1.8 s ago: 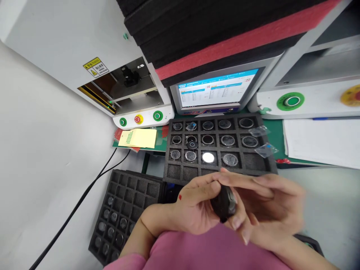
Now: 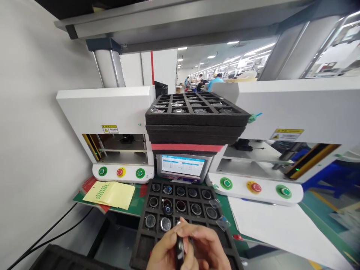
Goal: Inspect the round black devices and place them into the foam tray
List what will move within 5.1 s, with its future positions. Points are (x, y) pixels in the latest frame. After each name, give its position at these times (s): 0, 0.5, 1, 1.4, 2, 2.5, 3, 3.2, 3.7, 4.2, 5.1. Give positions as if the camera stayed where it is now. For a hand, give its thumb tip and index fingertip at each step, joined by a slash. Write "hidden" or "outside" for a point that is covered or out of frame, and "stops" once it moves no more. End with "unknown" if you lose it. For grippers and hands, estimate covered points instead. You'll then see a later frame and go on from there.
round black smartwatch body: (180, 250) (182, 245) (204, 205) (192, 211) (196, 203) stops
round black smartwatch body: (167, 208) (167, 208) (167, 208) (167, 208) (167, 208) (171, 209) (180, 218) (191, 234) (194, 237) (197, 226) (198, 249)
left hand: (176, 231)/(182, 252) (179, 225)/(186, 244) (179, 229)/(181, 227) (164, 215)/(167, 211) (170, 210)/(171, 203) (174, 216)/(174, 207) (183, 224)/(181, 222) (192, 246)/(190, 246) (183, 236)/(188, 219) (198, 256)/(189, 214) outside/(205, 222)

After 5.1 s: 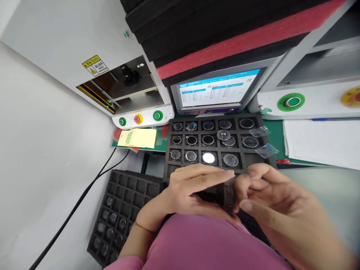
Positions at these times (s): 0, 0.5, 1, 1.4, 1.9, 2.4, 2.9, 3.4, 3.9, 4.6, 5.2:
round black smartwatch body: (225, 197) (228, 198) (227, 200) (217, 189) (216, 183) (227, 186) (219, 184) (225, 196) (223, 195) (220, 190) (312, 190)
left hand: (240, 215)/(244, 172) (240, 224)/(240, 176) (239, 220)/(244, 177) (209, 200)/(230, 182) (218, 183)/(220, 184) (233, 195)/(242, 184) (217, 174)/(224, 183) (221, 178)/(228, 205) (218, 179)/(229, 198) (218, 172)/(225, 197) (226, 139)/(228, 130)
right hand: (234, 196)/(248, 182) (231, 210)/(241, 182) (230, 208)/(244, 184) (236, 193)/(268, 183) (222, 191)/(241, 171) (230, 178)/(226, 179) (239, 192)/(237, 167) (223, 211)/(260, 195) (222, 209)/(249, 184) (223, 206)/(245, 196) (296, 197)/(354, 213)

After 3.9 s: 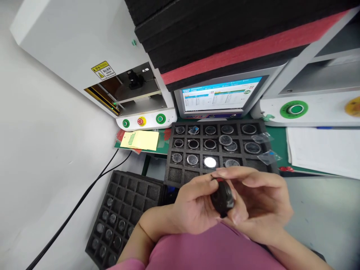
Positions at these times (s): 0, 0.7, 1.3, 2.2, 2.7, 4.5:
round black smartwatch body: (226, 140) (226, 140) (228, 136) (282, 179) (221, 156) (199, 131)
round black smartwatch body: (222, 197) (220, 192) (314, 198) (273, 210) (258, 182) (219, 131)
left hand: (218, 181)/(228, 200) (218, 175)/(225, 199) (229, 144)/(231, 134) (298, 176)/(277, 183) (236, 148)/(222, 155) (158, 125)/(159, 116)
right hand: (221, 210)/(247, 187) (222, 208)/(244, 199) (298, 204)/(355, 222) (281, 220)/(275, 223) (255, 184)/(259, 171) unknown

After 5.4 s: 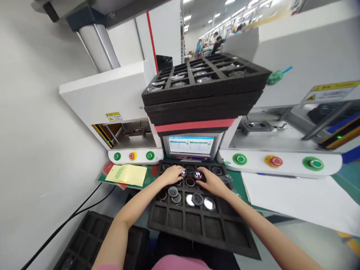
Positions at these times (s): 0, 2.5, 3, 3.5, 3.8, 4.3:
round black smartwatch body: (183, 173) hidden hidden hidden (138, 131) (138, 131)
round black smartwatch body: (198, 175) hidden hidden (257, 125) stops

